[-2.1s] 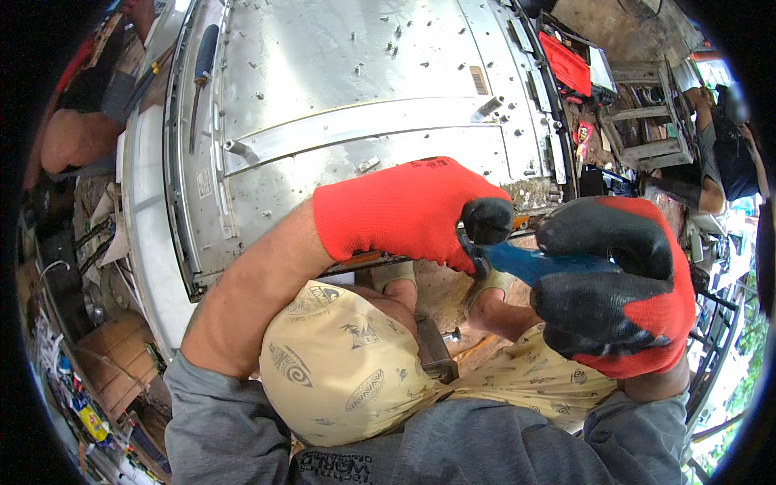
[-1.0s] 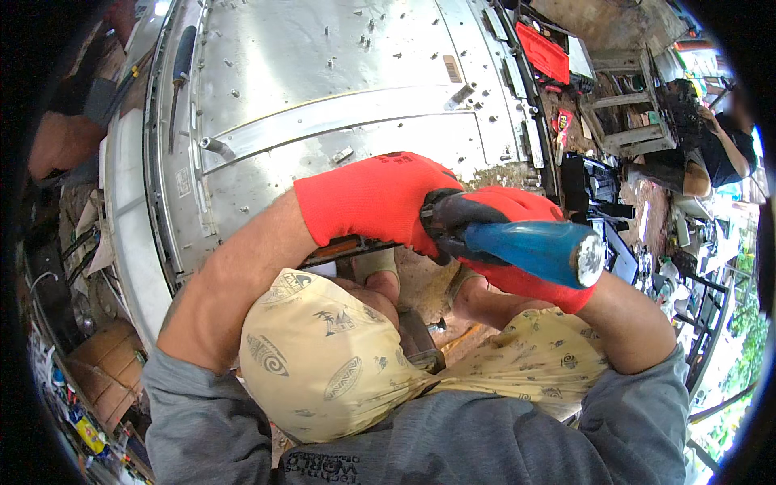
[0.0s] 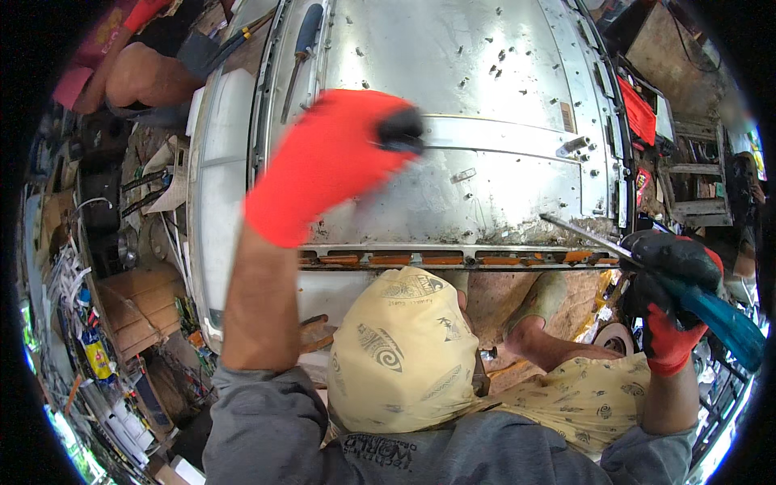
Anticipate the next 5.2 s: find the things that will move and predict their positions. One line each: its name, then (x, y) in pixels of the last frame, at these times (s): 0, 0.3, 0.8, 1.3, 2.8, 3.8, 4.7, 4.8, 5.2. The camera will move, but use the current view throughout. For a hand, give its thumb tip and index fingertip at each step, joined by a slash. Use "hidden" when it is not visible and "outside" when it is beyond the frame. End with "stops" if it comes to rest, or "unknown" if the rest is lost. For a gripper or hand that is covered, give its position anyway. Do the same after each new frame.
long screwdriver with translucent blue handle: (679, 291) (627, 284) (554, 287) (554, 293) (524, 257) (495, 248) (456, 301) (455, 298) (428, 294)
left hand: (406, 160)/(412, 136) (296, 171)/(297, 121) (371, 266)/(379, 204) (377, 270)/(382, 211) (378, 264)/(384, 239) (365, 257)/(370, 237) (372, 242)/(373, 228) (371, 242)/(371, 227) (372, 242)/(371, 221)
right hand: (635, 278)/(653, 252) (587, 291)/(590, 260) (515, 305)/(503, 268) (515, 306)/(505, 270) (493, 283)/(475, 250) (460, 288)/(456, 255) (447, 314)/(431, 269) (449, 317)/(429, 263) (433, 304)/(420, 265)

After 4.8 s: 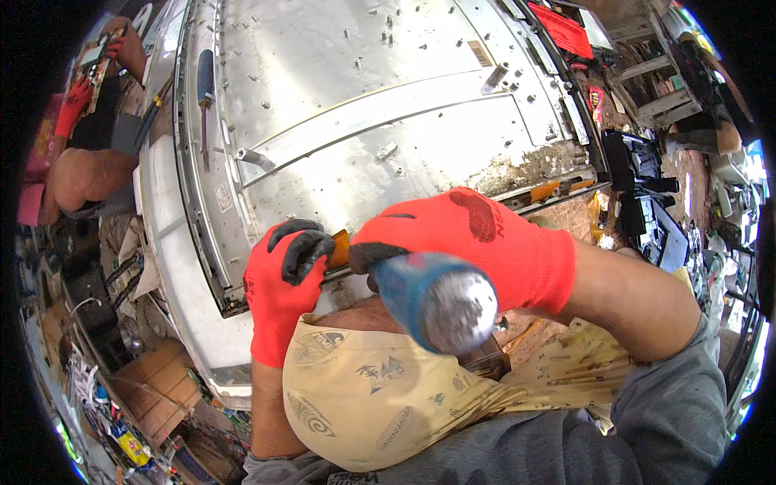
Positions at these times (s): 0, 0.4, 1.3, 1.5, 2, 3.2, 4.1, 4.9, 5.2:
long screwdriver with translucent blue handle: (406, 285) (372, 291) (276, 271) (288, 280) hidden hidden (304, 252) hidden hidden
left hand: (323, 255)/(317, 240) (323, 255)/(314, 234) (194, 307)/(186, 211) (299, 335)/(231, 215) (248, 286)/(243, 197) (312, 276)/(287, 223) (327, 289)/(320, 225) (316, 284)/(294, 237) (334, 281)/(315, 235)
right hand: (408, 308)/(364, 257) (383, 300)/(350, 263) (341, 281)/(319, 265) (346, 281)/(316, 262) (308, 324)/(270, 270) (378, 331)/(311, 283) (382, 358)/(280, 292) (365, 397)/(275, 343) (361, 393)/(274, 327)

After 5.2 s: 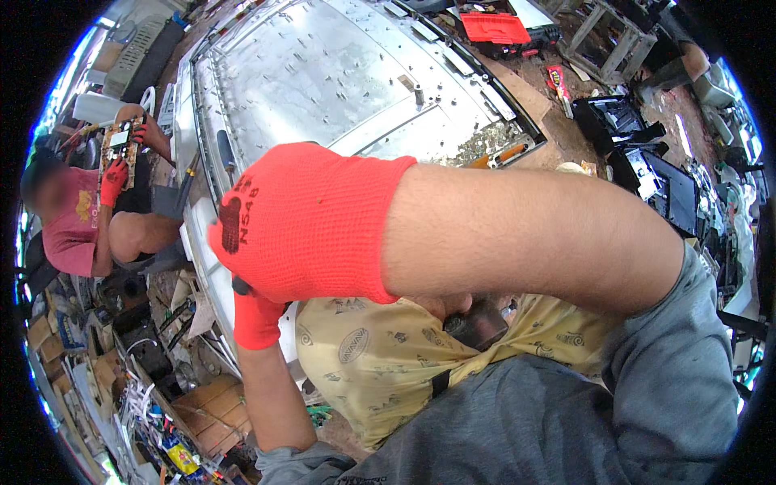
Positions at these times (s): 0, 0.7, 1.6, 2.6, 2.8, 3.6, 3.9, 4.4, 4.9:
long screwdriver with translucent blue handle: hidden hidden hidden (330, 245) (325, 247) (305, 255) (294, 259) (301, 255) (292, 236)
left hand: (309, 263)/(295, 238) (339, 270)/(318, 234) (344, 259)/(326, 225) (357, 261)/(345, 242) (356, 250)/(343, 232) (354, 270)/(344, 240) (352, 276)/(344, 245) (356, 276)/(343, 242) (354, 266)/(337, 239)
right hand: (294, 289)/(258, 259) (309, 280)/(273, 265) (321, 267)/(271, 263) (318, 262)/(271, 252) (325, 255)/(272, 246) (333, 241)/(285, 257) (342, 227)/(294, 239) (349, 227)/(308, 234) (353, 205)/(299, 218)

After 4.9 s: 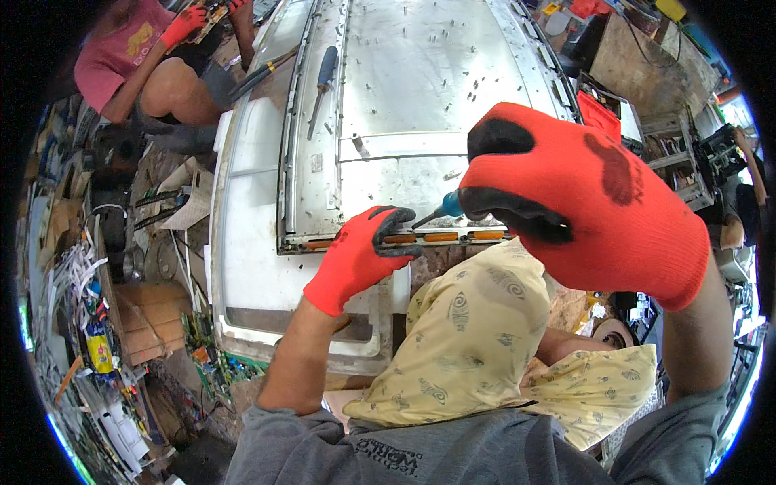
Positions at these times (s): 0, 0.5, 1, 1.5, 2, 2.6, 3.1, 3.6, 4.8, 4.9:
long screwdriver with translucent blue handle: (452, 204) (529, 187) (508, 225) (549, 223) (586, 213) (579, 214) (573, 214) (574, 212) (584, 262) (565, 253)
left hand: (409, 253)/(408, 218) (315, 207)/(313, 191) (317, 262)/(319, 226) (301, 268)/(288, 238) (312, 265)/(315, 240) (313, 269)/(316, 247) (293, 254)/(297, 233) (244, 264)/(237, 229) (248, 250)/(253, 226) (252, 243)/(254, 222)
right hand: (528, 217)/(490, 197) (625, 220)/(625, 187) (596, 265)/(590, 242) (637, 252)/(639, 213) (667, 259)/(675, 220) (660, 246)/(665, 215) (649, 242)/(649, 213) (652, 238)/(651, 203) (604, 300)/(583, 273) (595, 293)/(582, 265)

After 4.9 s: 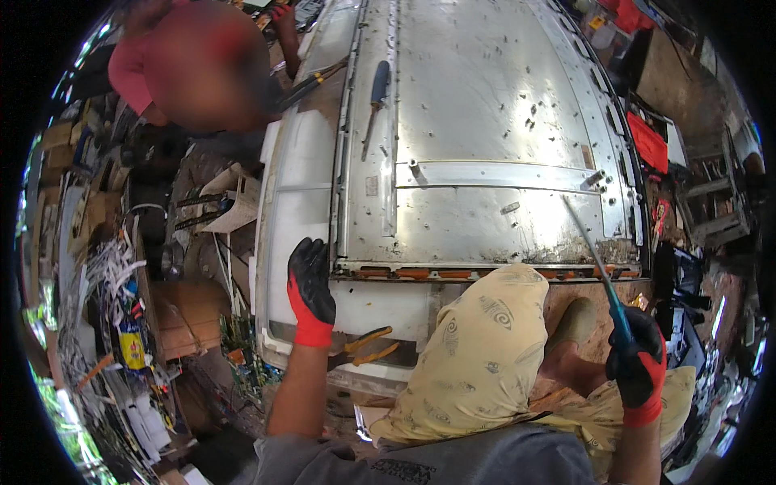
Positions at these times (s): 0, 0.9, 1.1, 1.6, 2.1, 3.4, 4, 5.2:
long screwdriver with translucent blue handle: (612, 297) (306, 132) (311, 142) (311, 146) (304, 156) (300, 146) (298, 154) (310, 135)
left hand: (301, 263)/(303, 240) (325, 172)/(339, 157) (325, 175)/(340, 161) (328, 175)/(342, 164) (304, 164)/(305, 147) (311, 129)/(314, 122) (314, 153)/(314, 141) (330, 164)/(316, 142)
right hand: (635, 341)/(626, 309) (275, 113)/(271, 100) (281, 121)/(275, 106) (282, 128)/(276, 111) (272, 148)/(264, 133) (281, 156)/(278, 136) (258, 124)/(265, 107) (279, 129)/(289, 115)

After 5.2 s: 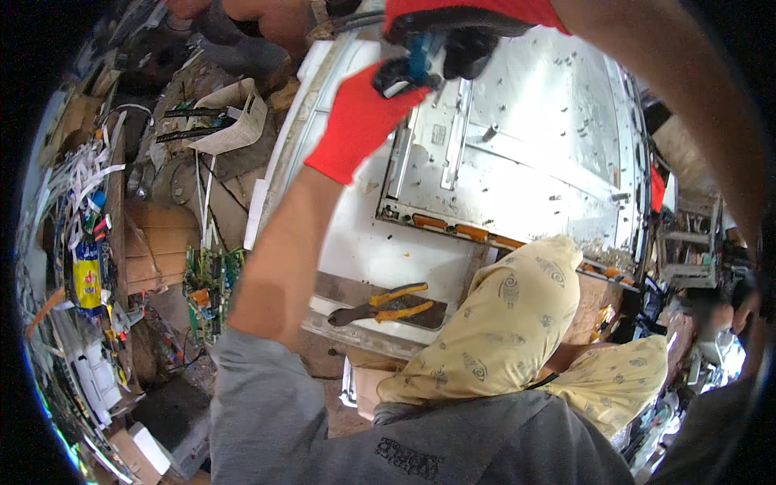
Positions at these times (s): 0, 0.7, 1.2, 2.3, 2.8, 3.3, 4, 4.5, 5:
long screwdriver with translucent blue handle: (420, 58) (440, 75) (440, 75) (439, 79) (435, 82) (427, 85) (412, 75) (631, 140) (670, 271)
left hand: (423, 96)/(408, 70) (411, 159)/(397, 120) (411, 162)/(401, 118) (417, 163)/(406, 129) (415, 158)/(404, 123) (414, 158)/(407, 131) (415, 157)/(405, 120) (400, 158)/(392, 120) (357, 147)/(353, 119)
right hand: (400, 36)/(412, 28) (459, 47)/(464, 35) (468, 56)/(472, 45) (473, 64)/(476, 55) (464, 62)/(467, 52) (458, 60)/(460, 50) (446, 59)/(445, 50) (658, 189)/(650, 161) (669, 285)/(660, 275)

